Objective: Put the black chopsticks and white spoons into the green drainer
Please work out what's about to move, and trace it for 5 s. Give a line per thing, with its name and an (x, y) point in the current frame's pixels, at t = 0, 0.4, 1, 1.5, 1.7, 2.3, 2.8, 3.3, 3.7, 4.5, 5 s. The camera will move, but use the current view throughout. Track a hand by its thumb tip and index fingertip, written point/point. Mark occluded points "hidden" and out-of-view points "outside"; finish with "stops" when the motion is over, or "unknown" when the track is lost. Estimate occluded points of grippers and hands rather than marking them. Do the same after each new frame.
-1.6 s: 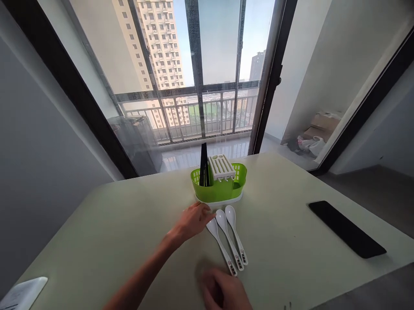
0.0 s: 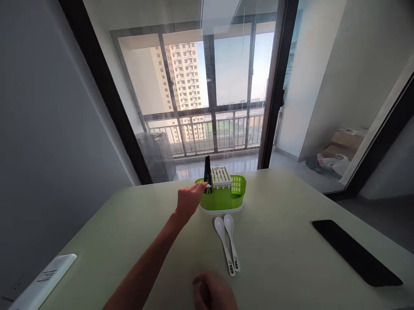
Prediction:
white spoon: (207, 186) (205, 191) (202, 193) stops
white spoon: (224, 243) (224, 243) (224, 243) (213, 241) (186, 217) (192, 178) (198, 189) (195, 191) stops
white spoon: (231, 239) (231, 239) (231, 239) (231, 239) (231, 239) (231, 239) (231, 239) (231, 239) (232, 238) (183, 167) (192, 178)
left hand: (206, 187)/(206, 186) (207, 192)/(209, 191) (218, 219)/(214, 215) (210, 218)/(207, 223) (180, 197)/(176, 201) (184, 176)/(183, 176) (197, 189)/(195, 189) (207, 220)/(210, 214) (229, 225)/(226, 225) (175, 166)/(176, 163) (189, 177)/(192, 177)

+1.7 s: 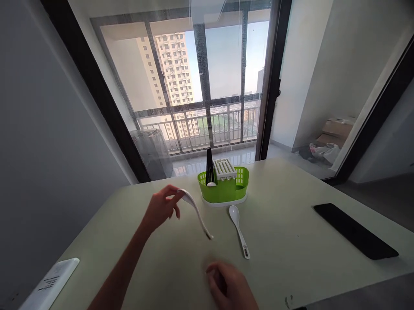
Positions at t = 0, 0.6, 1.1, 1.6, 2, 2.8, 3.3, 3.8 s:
white spoon: (196, 209) (198, 170) (205, 181) stops
white spoon: (239, 229) (239, 229) (239, 229) (239, 229) (238, 229) (187, 159) (194, 172) (196, 178)
left hand: (184, 191)/(180, 196) (186, 170)/(185, 170) (199, 183)/(198, 183) (212, 212)/(215, 207) (234, 216)/(231, 216) (178, 159)/(179, 156) (191, 171)/(194, 171) (195, 178)/(199, 176)

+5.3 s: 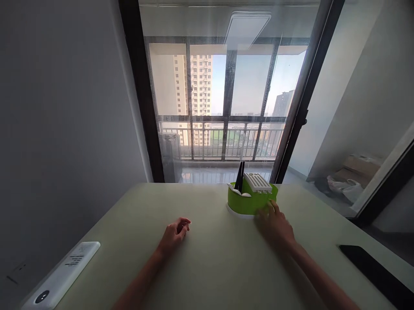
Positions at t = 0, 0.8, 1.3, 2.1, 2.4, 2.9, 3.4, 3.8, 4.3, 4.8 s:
green and white drainer: (252, 196) (267, 193) (276, 192) stops
left hand: (189, 226)/(192, 225) (187, 227)/(191, 226) (189, 231)/(193, 231) (188, 230)/(188, 220) (188, 230)/(187, 220) (190, 229)/(191, 218) (224, 218)/(221, 206) (228, 221)/(226, 208) (229, 222)/(227, 208) unknown

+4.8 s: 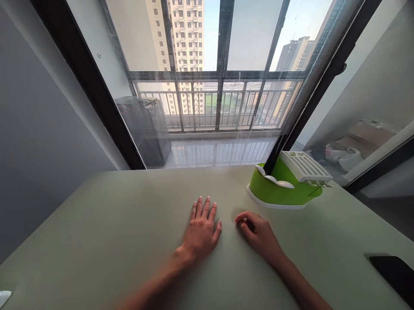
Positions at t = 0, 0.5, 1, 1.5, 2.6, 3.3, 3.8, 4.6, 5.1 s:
green and white drainer: (289, 184) (289, 184) (289, 184) (289, 184) (287, 185) (260, 184) (241, 187) (222, 197) (222, 197)
right hand: (243, 223)/(237, 224) (243, 223)/(236, 224) (243, 223)/(236, 224) (256, 216)/(252, 218) (301, 209)/(307, 198) (273, 213)/(273, 198) (256, 220)/(252, 204) (248, 228)/(242, 214) (250, 221)/(247, 211)

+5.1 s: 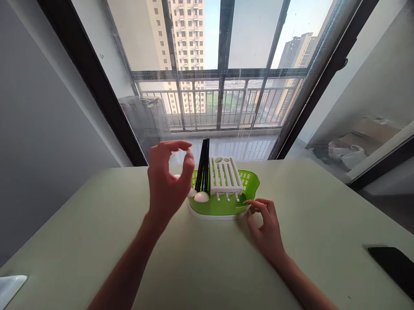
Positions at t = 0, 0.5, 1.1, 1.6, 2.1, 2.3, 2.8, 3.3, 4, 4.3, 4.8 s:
bunch of black chopsticks: (203, 166) (203, 166) (202, 168) (201, 169) (198, 165) (195, 155) (160, 141) (108, 254) (88, 298) (87, 300) outside
left hand: (191, 158)/(194, 153) (212, 150)/(200, 139) (216, 153)/(209, 150) (213, 152)/(210, 150) (210, 146)/(208, 144) (205, 137)/(204, 133) (179, 128)/(175, 108) unknown

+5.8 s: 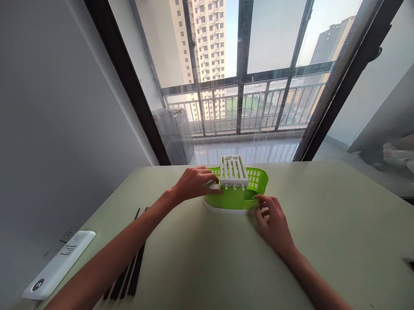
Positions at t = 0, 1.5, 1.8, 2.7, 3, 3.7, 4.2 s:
white spoon: (214, 186) (179, 141) (168, 146) (170, 206) (171, 207) (173, 217) (173, 218)
white spoon: hidden (183, 151) (168, 152) (162, 210) (163, 211) (166, 221) (170, 224)
white spoon: hidden (185, 164) (179, 170) (150, 231) (152, 231) (146, 239) (147, 240)
left hand: (221, 192)/(215, 185) (168, 126)/(169, 138) (156, 134)/(159, 146) (175, 188)/(166, 198) (174, 188)/(167, 198) (177, 200)/(168, 207) (178, 201)/(169, 210)

